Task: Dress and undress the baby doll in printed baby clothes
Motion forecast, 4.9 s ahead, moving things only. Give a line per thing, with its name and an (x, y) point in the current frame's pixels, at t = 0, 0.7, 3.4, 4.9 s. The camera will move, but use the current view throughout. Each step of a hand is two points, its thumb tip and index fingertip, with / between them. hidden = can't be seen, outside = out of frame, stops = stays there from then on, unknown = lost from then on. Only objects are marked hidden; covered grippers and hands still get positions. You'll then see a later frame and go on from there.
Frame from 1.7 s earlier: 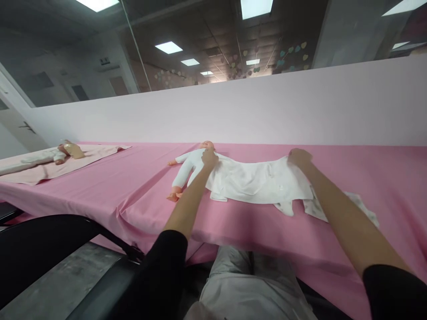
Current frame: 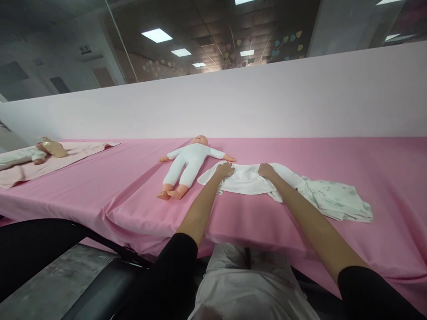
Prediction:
baby doll with white cloth body: (193, 156) (193, 156) (203, 147) (261, 171)
white printed baby shirt: (246, 179) (247, 174) (228, 177) (228, 177)
left hand: (234, 168)/(232, 165) (226, 169)/(223, 168) (196, 141)/(197, 141) (248, 168)/(251, 166)
right hand: (261, 172)/(261, 170) (267, 169)/(266, 168) (217, 143)/(215, 145) (269, 162)/(262, 165)

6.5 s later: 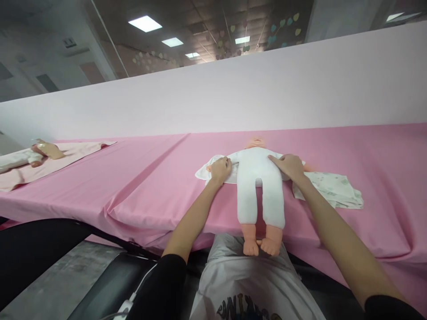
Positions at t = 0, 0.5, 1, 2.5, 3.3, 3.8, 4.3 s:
white printed baby shirt: (229, 176) (223, 177) (219, 173) (225, 177) (215, 167) (216, 164) (223, 160)
left hand: (229, 160)/(229, 165) (217, 160)/(219, 167) (204, 157)/(208, 160) (218, 155)/(220, 157) (227, 165)/(230, 165) (233, 165)/(232, 169) (228, 157)/(228, 158)
right hand: (270, 158)/(276, 165) (228, 166)/(223, 160) (226, 161)/(224, 153) (223, 162)/(220, 155) (225, 165)/(221, 161) unknown

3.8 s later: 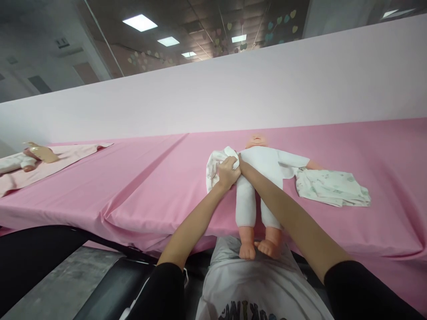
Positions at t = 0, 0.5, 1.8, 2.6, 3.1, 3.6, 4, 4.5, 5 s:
baby doll with white cloth body: (261, 163) (263, 162) (256, 168) (252, 170) stops
white printed baby shirt: (217, 164) (224, 159) (217, 167) (219, 165) (216, 166) (229, 163) (231, 164) stops
left hand: (234, 164)/(233, 168) (229, 156)/(229, 157) (237, 156)/(238, 156) (249, 163)/(252, 158) (247, 159)/(246, 147) (275, 156)/(280, 150) (279, 153)/(278, 147) (216, 157)/(216, 164) (220, 156)/(220, 162)

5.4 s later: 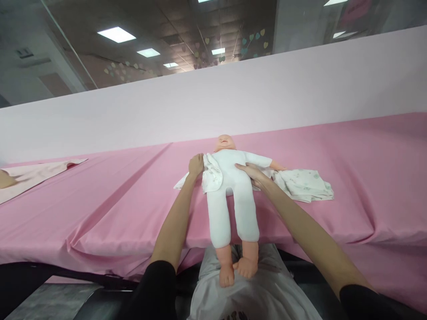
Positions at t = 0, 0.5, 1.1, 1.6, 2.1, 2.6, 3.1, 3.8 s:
baby doll with white cloth body: (229, 174) (229, 176) (231, 176) (233, 179) stops
left hand: (204, 158)/(205, 160) (213, 157)/(215, 162) (229, 154)/(227, 147) (251, 160)/(255, 156) (258, 166)/(256, 158) (257, 163)/(258, 160) (256, 166)/(259, 155) (259, 164)/(270, 158)

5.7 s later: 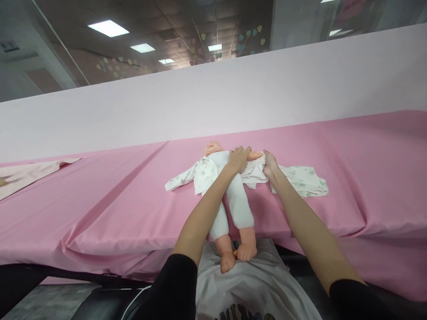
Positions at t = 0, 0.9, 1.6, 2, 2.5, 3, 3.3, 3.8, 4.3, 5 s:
left hand: (243, 159)/(250, 153) (254, 171)/(252, 164) (259, 164)/(250, 163) (259, 160)/(249, 159) (258, 158)/(248, 158) (253, 155)/(246, 154) (250, 156)/(251, 152) (250, 158)/(251, 154) (249, 158)/(248, 156) (241, 153)/(244, 152)

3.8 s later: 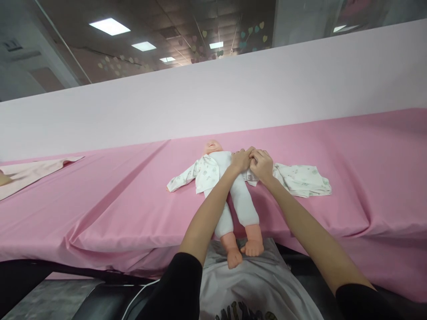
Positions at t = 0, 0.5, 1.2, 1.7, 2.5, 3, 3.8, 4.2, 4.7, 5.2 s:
white printed baby shirt: (207, 172) (207, 171) (208, 171) (207, 171) (207, 171) (206, 170) (204, 174) (196, 176) (203, 173) (207, 169)
left hand: (252, 157)/(253, 153) (251, 157)/(250, 154) (242, 152)/(245, 151) (245, 150)/(243, 145) (232, 152)/(238, 144) (232, 149)/(233, 140) (222, 149)/(218, 146) (200, 155)/(201, 147) (209, 153)/(209, 152) (207, 152)/(209, 153)
right hand: (255, 160)/(248, 159) (255, 159)/(250, 155) (250, 161)/(246, 154) (241, 170)/(237, 171) (238, 176)/(234, 178) (242, 158)/(240, 157) (225, 153)/(226, 152) (215, 149)/(214, 153) (224, 154)/(222, 153) (215, 151)/(209, 151)

